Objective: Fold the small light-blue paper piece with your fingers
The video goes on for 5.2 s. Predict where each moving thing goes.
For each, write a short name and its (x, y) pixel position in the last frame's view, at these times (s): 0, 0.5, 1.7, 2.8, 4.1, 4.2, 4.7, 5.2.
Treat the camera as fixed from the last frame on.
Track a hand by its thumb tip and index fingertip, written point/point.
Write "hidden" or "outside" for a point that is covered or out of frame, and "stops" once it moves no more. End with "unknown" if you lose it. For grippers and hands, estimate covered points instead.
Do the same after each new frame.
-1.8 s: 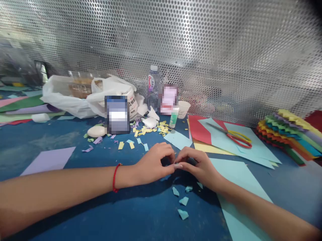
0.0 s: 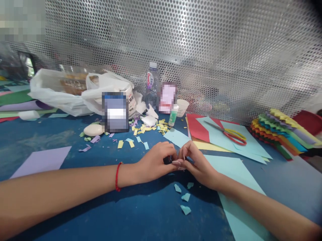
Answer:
left hand: (185, 164)/(173, 166) (184, 178)/(168, 178) (186, 168)/(179, 169) (178, 160)/(170, 161) (177, 156)/(173, 162) (178, 155)/(173, 161) (177, 156)/(172, 160) (178, 156)/(169, 163)
right hand: (178, 159)/(186, 158) (139, 121)/(120, 121) (163, 140)/(152, 133) (175, 152)/(184, 162) (175, 154)/(180, 163) (176, 153)/(181, 162) (174, 154)/(183, 162) (175, 152)/(184, 161)

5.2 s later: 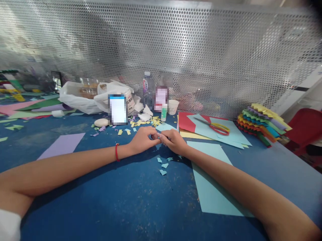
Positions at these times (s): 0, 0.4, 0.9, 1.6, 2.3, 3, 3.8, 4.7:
left hand: (161, 138)/(154, 144) (139, 106)/(133, 96) (127, 101)/(119, 90) (155, 131)/(157, 128) (162, 137)/(159, 135) (163, 129)/(160, 137) (164, 129)/(156, 139) (164, 130)/(158, 139)
right hand: (158, 135)/(166, 143) (158, 133)/(169, 140) (156, 137)/(165, 142) (158, 135)/(164, 143) (160, 133)/(167, 141) (164, 129)/(166, 137) (160, 135)/(161, 141) (162, 136)/(161, 140)

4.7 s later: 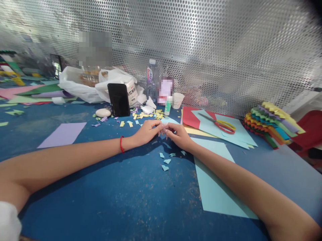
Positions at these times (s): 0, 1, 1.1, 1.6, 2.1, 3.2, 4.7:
right hand: (165, 131)/(164, 135) (166, 127)/(166, 133) (165, 128)/(166, 133) (162, 133)/(167, 136) (163, 130)/(166, 134) (161, 136)/(166, 135) (165, 125)/(168, 127)

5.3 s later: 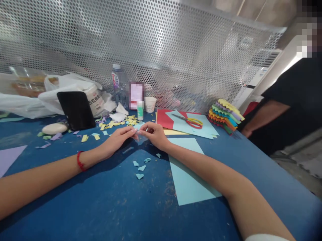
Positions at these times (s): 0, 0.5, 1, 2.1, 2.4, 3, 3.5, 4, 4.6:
left hand: (138, 130)/(136, 138) (138, 131)/(136, 136) (138, 129)/(138, 135) (137, 131)/(136, 139) (135, 133)/(134, 139) (135, 134)/(135, 139) (137, 131)/(137, 133) (138, 133)/(140, 131) (136, 133)/(134, 140)

